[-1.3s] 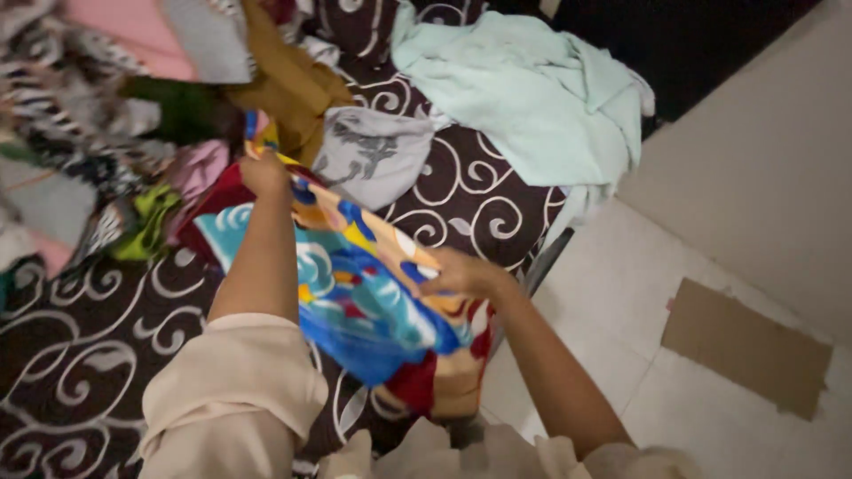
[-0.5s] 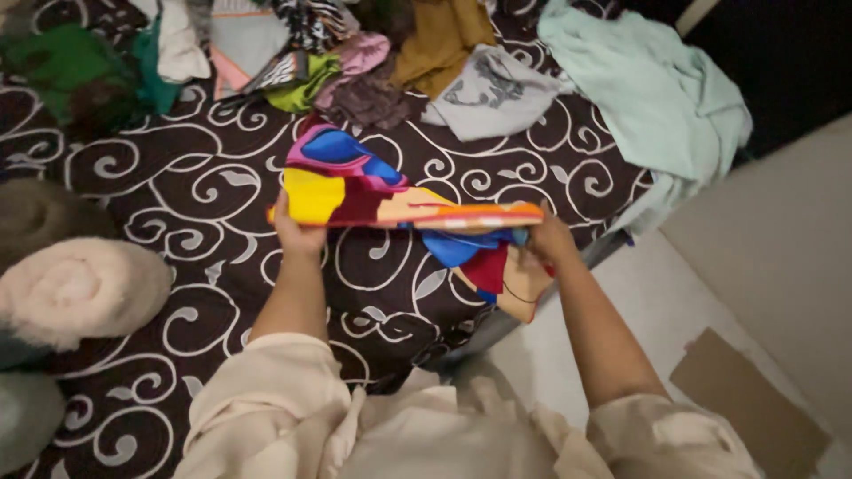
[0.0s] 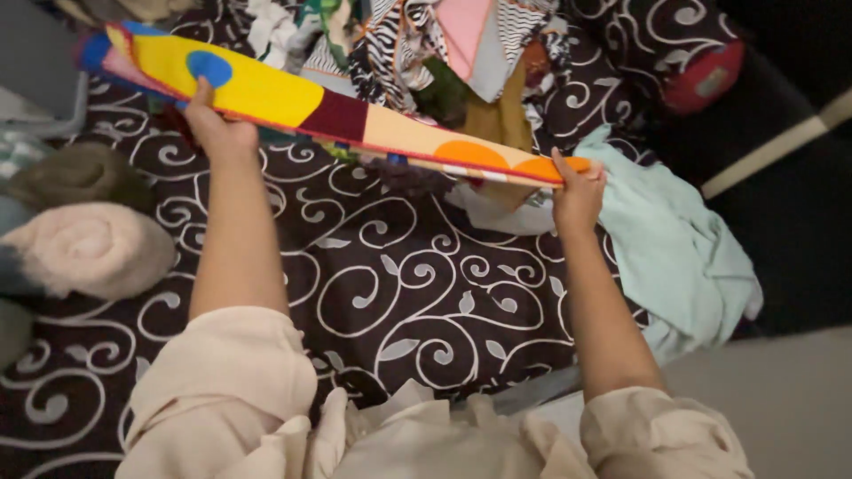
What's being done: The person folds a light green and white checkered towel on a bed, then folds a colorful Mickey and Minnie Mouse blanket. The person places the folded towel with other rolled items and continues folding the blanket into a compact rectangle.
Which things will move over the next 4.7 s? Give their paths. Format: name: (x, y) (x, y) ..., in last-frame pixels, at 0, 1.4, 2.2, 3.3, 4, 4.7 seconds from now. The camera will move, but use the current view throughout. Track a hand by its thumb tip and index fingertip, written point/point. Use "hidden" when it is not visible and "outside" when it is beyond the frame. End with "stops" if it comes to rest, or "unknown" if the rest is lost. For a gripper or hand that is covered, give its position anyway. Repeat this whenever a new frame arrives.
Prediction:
colorful Mickey and Minnie Mouse blanket: (357, 126) (400, 244) (406, 243) (419, 284) (408, 287) (421, 277)
left hand: (206, 87)/(210, 74) (286, 326)/(284, 334) (284, 324)/(283, 324) (256, 366)/(261, 374) (220, 339)/(233, 331) (415, 339)/(416, 295)
right hand: (562, 184)/(552, 151) (561, 264)/(567, 273) (560, 263)/(578, 264) (590, 306)/(626, 296) (564, 271)/(598, 266) (538, 313)/(521, 276)

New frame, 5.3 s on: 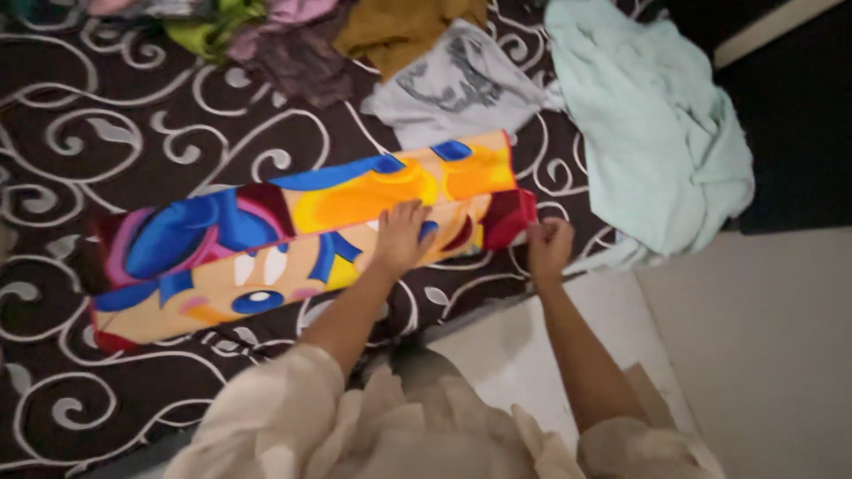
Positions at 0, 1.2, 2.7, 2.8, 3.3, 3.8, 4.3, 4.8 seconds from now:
colorful Mickey and Minnie Mouse blanket: (319, 242) (310, 235) (264, 173) (261, 199) (288, 225) (278, 227) (287, 238) (292, 246)
left hand: (433, 239)/(427, 207) (385, 208)/(393, 181) (103, 161)/(105, 163) (102, 176)/(105, 175) (214, 196)/(198, 183) (435, 275)/(416, 237) (466, 303)/(446, 267) (434, 308)/(414, 296)
right hand: (525, 227)/(543, 217) (502, 180)/(496, 173) (489, 227)/(491, 215) (486, 258)/(482, 252) (529, 299)/(535, 283) (489, 267)/(491, 265) (470, 269)/(467, 267) (466, 294)/(451, 268)

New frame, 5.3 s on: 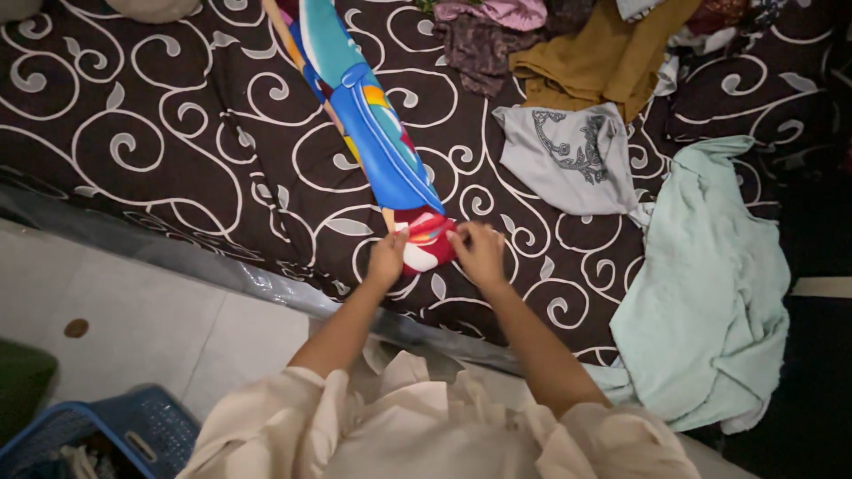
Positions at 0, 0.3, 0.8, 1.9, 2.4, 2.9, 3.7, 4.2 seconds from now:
colorful Mickey and Minnie Mouse blanket: (370, 140) (376, 139) (372, 142) (367, 149) (363, 132) (358, 116) (353, 102) (350, 94)
left hand: (405, 231)/(403, 239) (414, 231)/(411, 240) (426, 283)/(416, 255) (384, 238)/(380, 212) (389, 251)/(382, 221) (407, 232)/(383, 186) (380, 184)/(358, 155) (356, 132)/(346, 136)
right hand: (448, 240)/(457, 237) (449, 266)/(427, 242) (435, 271)/(423, 252) (428, 267)/(410, 231) (429, 230)/(405, 210) (417, 208)/(397, 189) (406, 207)/(378, 152) (400, 193)/(371, 146)

